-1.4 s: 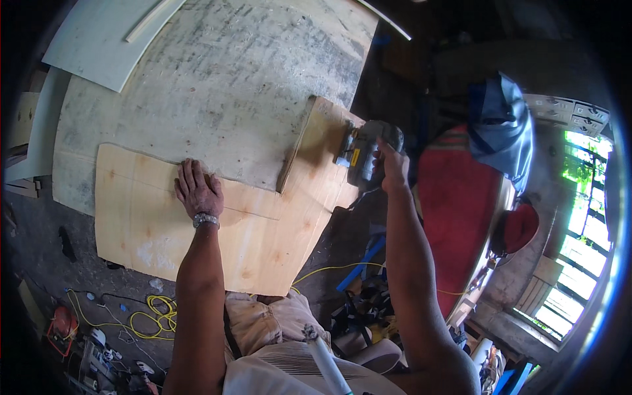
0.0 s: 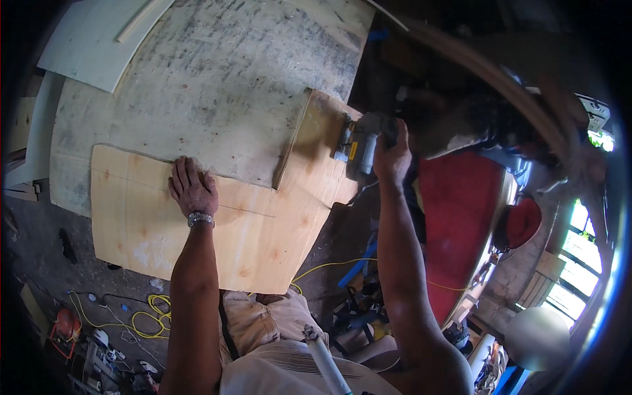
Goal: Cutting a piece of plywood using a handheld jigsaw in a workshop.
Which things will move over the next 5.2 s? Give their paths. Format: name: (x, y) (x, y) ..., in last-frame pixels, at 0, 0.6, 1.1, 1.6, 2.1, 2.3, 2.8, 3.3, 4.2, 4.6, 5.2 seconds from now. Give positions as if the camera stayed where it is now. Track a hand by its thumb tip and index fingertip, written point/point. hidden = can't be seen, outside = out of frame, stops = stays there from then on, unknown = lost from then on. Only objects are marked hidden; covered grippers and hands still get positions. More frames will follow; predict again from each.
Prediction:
right hand: (382, 137)/(399, 122) (382, 138)/(403, 123) (382, 138)/(408, 124) (383, 138)/(402, 125) (374, 137)/(384, 137) (374, 136)/(383, 138) (377, 137)/(376, 147) stops

